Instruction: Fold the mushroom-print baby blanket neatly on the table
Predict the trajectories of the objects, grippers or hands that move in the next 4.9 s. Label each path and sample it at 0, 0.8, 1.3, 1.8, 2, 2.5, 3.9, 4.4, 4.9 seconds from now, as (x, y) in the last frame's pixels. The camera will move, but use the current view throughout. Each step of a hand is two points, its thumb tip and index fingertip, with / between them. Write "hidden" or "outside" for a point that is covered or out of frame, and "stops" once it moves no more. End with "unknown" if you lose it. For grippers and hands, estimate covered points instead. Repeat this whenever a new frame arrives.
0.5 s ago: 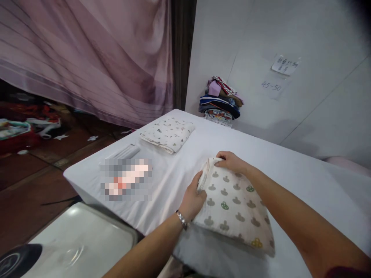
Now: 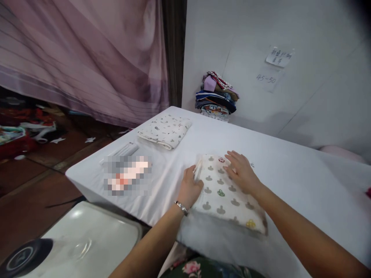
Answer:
mushroom-print baby blanket: (227, 193) (230, 190) (232, 189) (227, 187) (229, 187) (231, 187) (230, 190) (229, 189) (226, 191)
left hand: (198, 182)/(196, 167) (199, 180)/(200, 170) (208, 179)/(206, 167) unknown
right hand: (225, 168)/(223, 158) (244, 168)/(241, 159) (246, 168)/(242, 163) (246, 161)/(244, 166) (248, 160)/(245, 160) (242, 191)/(240, 178) (242, 224)/(232, 212) (240, 225)/(231, 208) (217, 182)/(213, 173)

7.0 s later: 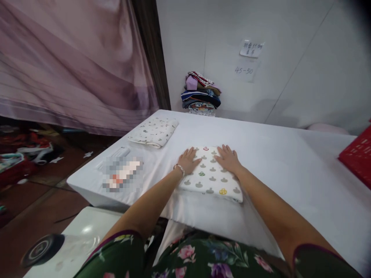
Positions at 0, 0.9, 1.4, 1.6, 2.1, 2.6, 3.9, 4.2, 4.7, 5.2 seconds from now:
mushroom-print baby blanket: (210, 171) (211, 170) (211, 166) (214, 160) (240, 181) (232, 183) (229, 178) (229, 177) stops
left hand: (201, 159)/(197, 150) (174, 193)/(189, 182) (177, 188)/(189, 174) (178, 176)/(185, 160) (204, 156)/(204, 160) (202, 159)/(201, 160) stops
right hand: (216, 155)/(218, 147) (237, 194)/(230, 180) (236, 175)/(229, 163) (247, 159)/(242, 151) (246, 143)/(244, 141) (232, 155)/(235, 148) (267, 189)/(262, 174) (271, 186)/(262, 176) (261, 189)/(257, 171) (230, 198)/(224, 183)

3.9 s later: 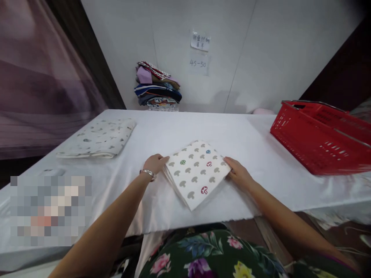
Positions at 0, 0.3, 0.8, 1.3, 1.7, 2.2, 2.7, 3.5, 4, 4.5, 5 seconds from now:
mushroom-print baby blanket: (197, 171) (198, 169) (198, 171) (199, 170) (199, 173) (202, 173) (205, 172) (204, 173) (184, 144) (184, 141) (187, 138)
left hand: (168, 158)/(164, 163) (167, 157)/(164, 162) (168, 159)/(166, 162) (167, 159)/(166, 162) (168, 159)/(167, 159) (168, 155)/(167, 156) (171, 165)/(167, 158) (171, 165)/(169, 163) (162, 141)/(157, 143) (160, 147)/(156, 141) (187, 153)/(190, 145)
right hand: (229, 170)/(224, 159) (231, 167)/(224, 161) (222, 173)/(217, 158) (200, 190)/(193, 177) (199, 146)/(192, 139) (198, 147)/(192, 148) (197, 146)/(194, 145) (209, 152)/(210, 145) (188, 128)/(188, 125) (202, 157)/(196, 150) (203, 148)/(201, 143)

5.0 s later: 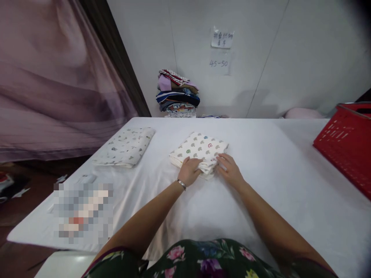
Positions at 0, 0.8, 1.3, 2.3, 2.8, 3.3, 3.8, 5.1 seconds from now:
mushroom-print baby blanket: (201, 152) (203, 152) (204, 151) (204, 152) (203, 153) (202, 154) (200, 162) (209, 186)
left hand: (200, 169)/(204, 160) (200, 168)/(205, 160) (201, 168)/(205, 161) (195, 172)/(203, 160) (192, 175)/(199, 160) (193, 169)/(197, 162) (192, 178)/(197, 169) (187, 190)/(187, 186)
right hand: (219, 166)/(217, 159) (213, 170)/(214, 171) (213, 171)/(217, 167) (216, 167)/(218, 167) (217, 167)/(216, 167) (218, 171)/(217, 158) (209, 179)/(210, 164) (192, 162)/(188, 154)

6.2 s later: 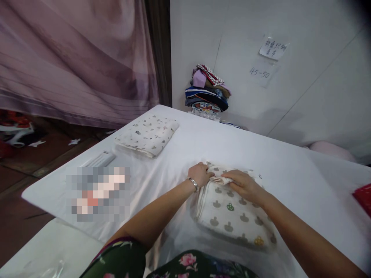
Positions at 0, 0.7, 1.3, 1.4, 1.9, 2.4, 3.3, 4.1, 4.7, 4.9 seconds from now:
mushroom-print baby blanket: (234, 205) (233, 203) (232, 199) (234, 198) (238, 196) (243, 178) (245, 183) (241, 178) stops
left hand: (213, 173)/(208, 174) (206, 167)/(206, 169) (210, 171)/(205, 163) (210, 171)/(204, 161) (215, 180)/(207, 162) (214, 165)/(212, 162) (211, 180)/(212, 183) (212, 184)/(218, 183) (215, 169)/(214, 177) (217, 169)/(215, 176)
right hand: (230, 183)/(220, 177) (213, 165)/(209, 160) (251, 194)/(254, 180) (262, 195)/(267, 184) (267, 202)/(271, 191) (274, 194)/(276, 185) (230, 194)/(226, 184) (217, 175)/(222, 180) (217, 174)/(218, 176) (217, 173)/(220, 175)

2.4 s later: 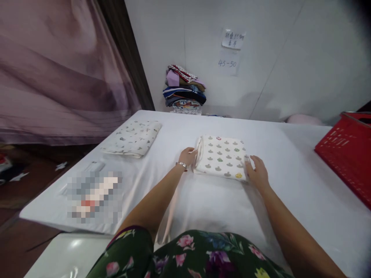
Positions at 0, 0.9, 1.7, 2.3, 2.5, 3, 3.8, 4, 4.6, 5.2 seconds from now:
left hand: (196, 152)/(195, 151) (193, 164)/(195, 167) (195, 167)/(200, 166) (196, 155)/(197, 162) (199, 155)/(199, 161) (198, 154)/(198, 161) (198, 159)/(198, 160) (199, 158)/(195, 156) (198, 159)/(202, 154) (199, 156)/(197, 156)
right hand: (246, 163)/(249, 156) (210, 171)/(207, 164) (199, 160)/(204, 163) (198, 158)/(200, 160) (198, 157)/(201, 158) (197, 161)/(198, 160) (204, 140)/(202, 137) (203, 141)/(201, 138) (199, 152)/(203, 152) (201, 153)/(203, 150)

